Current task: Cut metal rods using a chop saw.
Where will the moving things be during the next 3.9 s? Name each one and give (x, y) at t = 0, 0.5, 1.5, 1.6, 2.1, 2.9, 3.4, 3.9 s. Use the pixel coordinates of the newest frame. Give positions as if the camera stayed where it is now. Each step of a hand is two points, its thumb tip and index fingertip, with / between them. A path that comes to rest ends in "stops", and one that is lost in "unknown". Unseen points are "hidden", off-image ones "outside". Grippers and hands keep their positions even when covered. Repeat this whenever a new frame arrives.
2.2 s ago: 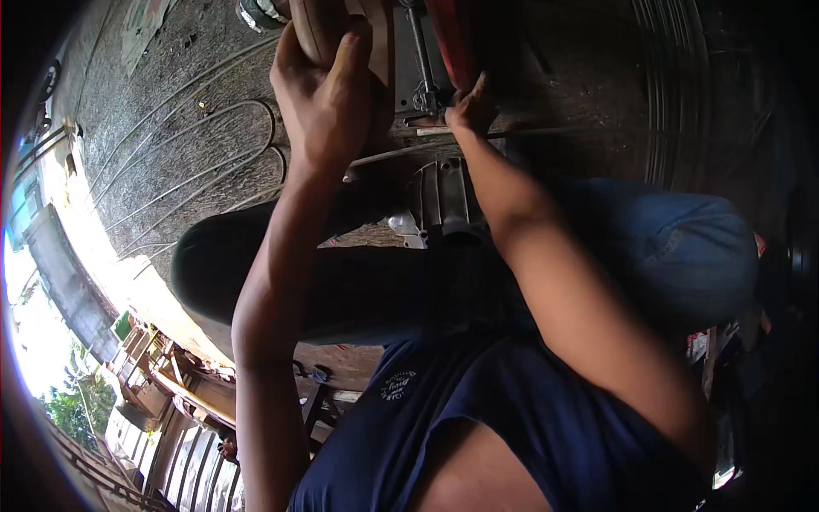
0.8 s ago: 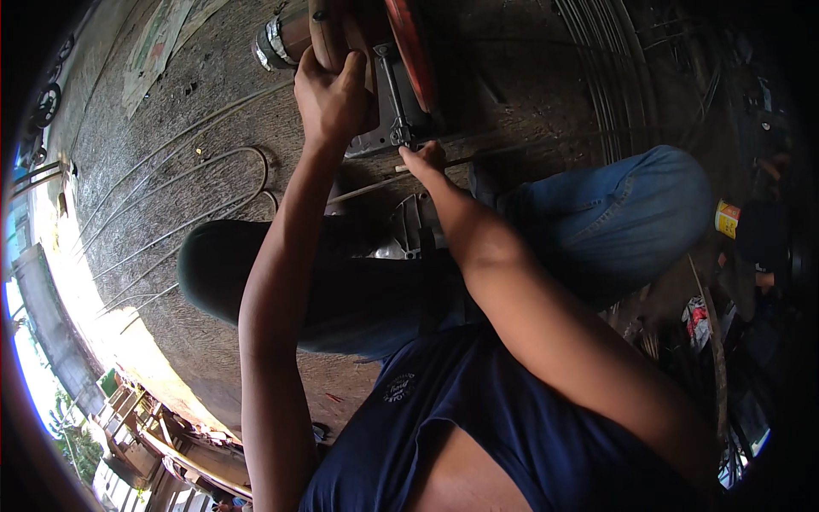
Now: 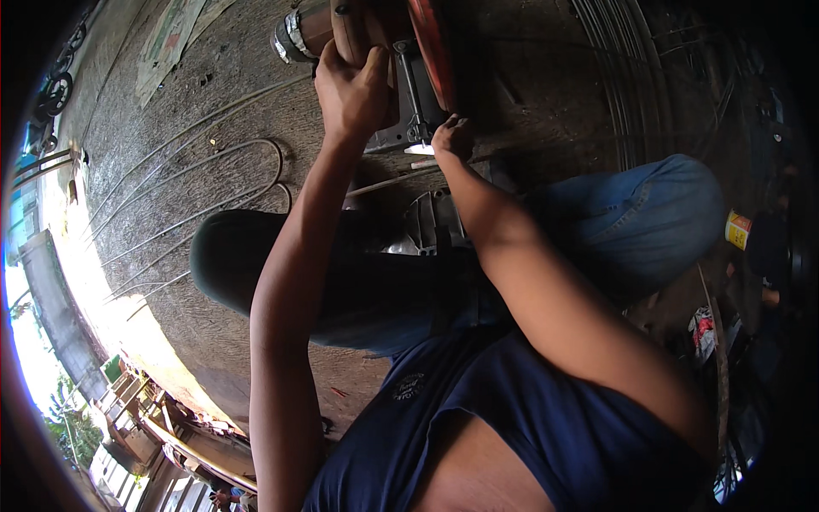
chop saw with red blade guard: (390, 51) (394, 50) (395, 10) (404, 7) (393, 11) stops
left hand: (380, 51)/(362, 53) (379, 51)/(367, 56) (345, 8)/(343, 20) (338, 3)/(340, 11) (321, 10)/(325, 16) (335, 15)/(340, 23) (336, 17)/(341, 24) (340, 37)/(343, 47)
right hand: (455, 112)/(459, 121) (457, 113)/(462, 115) outside outside (395, 3)/outside outside outside (378, 2)/outside

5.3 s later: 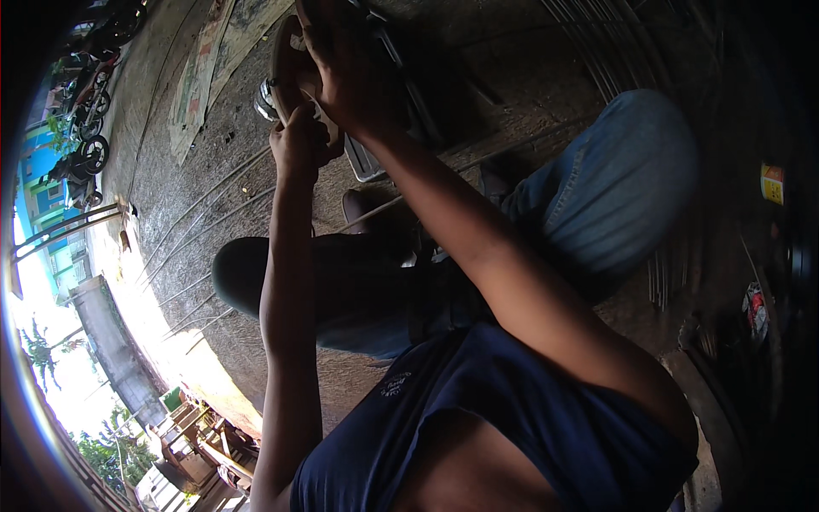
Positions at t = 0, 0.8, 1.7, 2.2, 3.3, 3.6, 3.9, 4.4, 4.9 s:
right hand: (302, 72)/(308, 31) (302, 82)/(306, 32) (311, 80)/(313, 32) (317, 82)/(318, 34) (325, 71)/(319, 36) (326, 70)/(319, 38) (327, 69)/(324, 37) (325, 72)/(321, 41) (322, 73)/(321, 40)

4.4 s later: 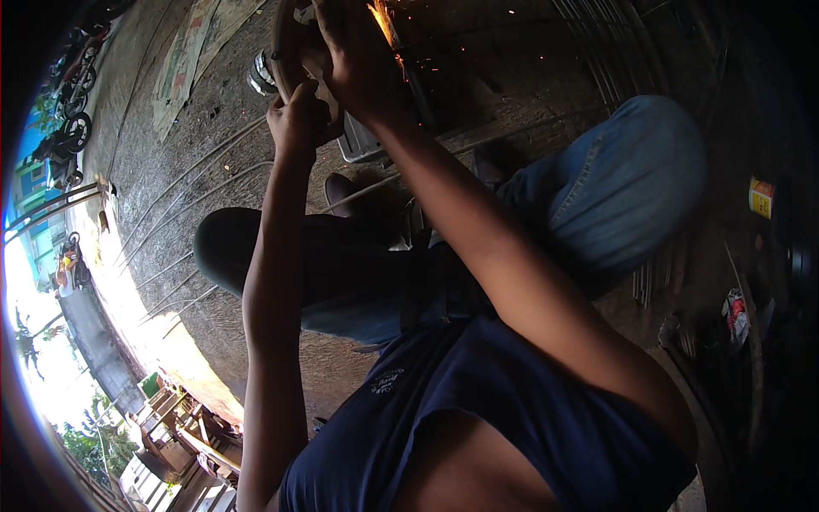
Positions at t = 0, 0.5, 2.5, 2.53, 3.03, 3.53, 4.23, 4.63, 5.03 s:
left hand: (311, 81)/(314, 91) (311, 84)/(312, 93) (315, 86)/(314, 97) (315, 86)/(314, 97) (315, 88)/(315, 97) (317, 88)/(316, 99) (318, 89)/(317, 95) (303, 64)/(298, 72) (251, 4)/(268, 8)
right hand: (330, 41)/(331, 8) (327, 42)/(331, 7) (319, 50)/(328, 3) (319, 50)/(328, 3) (317, 52)/(327, 1) (316, 52)/outside (315, 52)/(327, 3) (297, 25)/outside outside

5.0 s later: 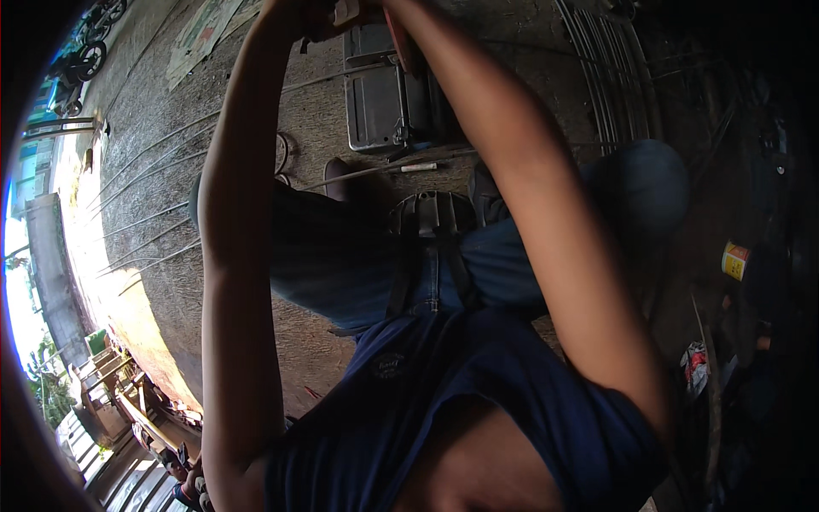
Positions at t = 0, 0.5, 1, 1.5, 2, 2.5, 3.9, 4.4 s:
chop saw with red blade guard: (384, 45) (386, 54) (386, 71) (385, 61) (386, 66) (384, 66) (385, 56) (383, 54)
right hand: outside outside (415, 146)/(408, 153) (397, 153)/(404, 153) (389, 154)/(391, 157) (431, 142)/(440, 145) (481, 145)/(474, 137) (497, 111)/(495, 109)

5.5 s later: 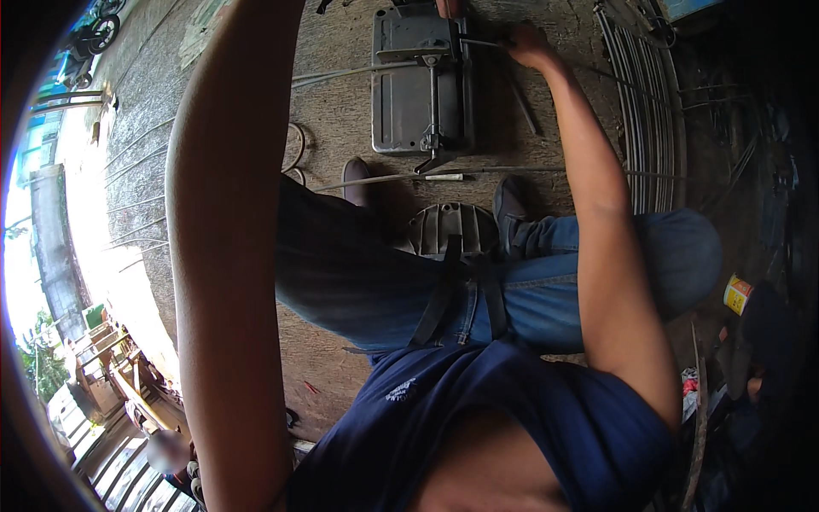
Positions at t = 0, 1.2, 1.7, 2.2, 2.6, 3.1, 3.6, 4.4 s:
chop saw with red blade guard: (420, 54) (415, 56) (415, 54) (420, 18) stops
curved metal rod: (305, 77) (305, 77) (305, 77) (219, 96) (226, 92) (216, 96) (223, 91) (223, 91)
left hand: outside outside outside (343, 73)/(344, 59) (346, 80)/(347, 78) (279, 98)/(276, 71) (276, 115)/(268, 104) (348, 189)/(335, 181)
right hand: (499, 39)/(498, 29) (520, 129)/(524, 129) (432, 162)/(440, 162) (428, 172)/(448, 160) (437, 174)/(450, 171) (437, 178)/(452, 173) (452, 164)/(457, 166) (515, 175)/(512, 169)

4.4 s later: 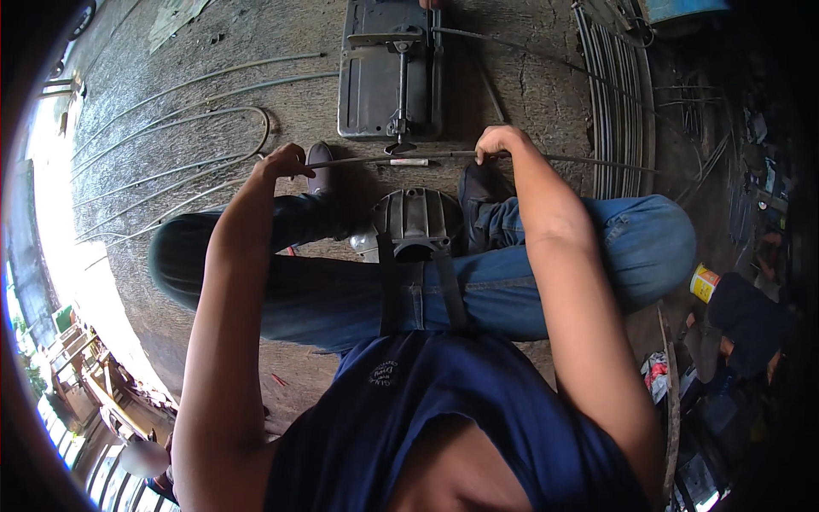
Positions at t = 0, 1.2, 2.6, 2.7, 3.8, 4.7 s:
metal rod offcut: (550, 58) (550, 58) (560, 34) (560, 35) (547, 16) (547, 16)
long bent metal rod: (397, 156) (400, 128) (431, 129) (429, 132) (435, 94) (428, 58)
left hand: (312, 175)/(298, 167) (303, 151)/(290, 144) (299, 138)/(284, 141) (302, 137)/(285, 140) (326, 103)/(324, 89) (287, 88)/(271, 93)
right hand: (481, 162)/(478, 156) (459, 135)/(477, 134) (507, 29)/(515, 23) (509, 26)/(515, 27) (521, 73)/(532, 84) (491, 65)/(505, 68)

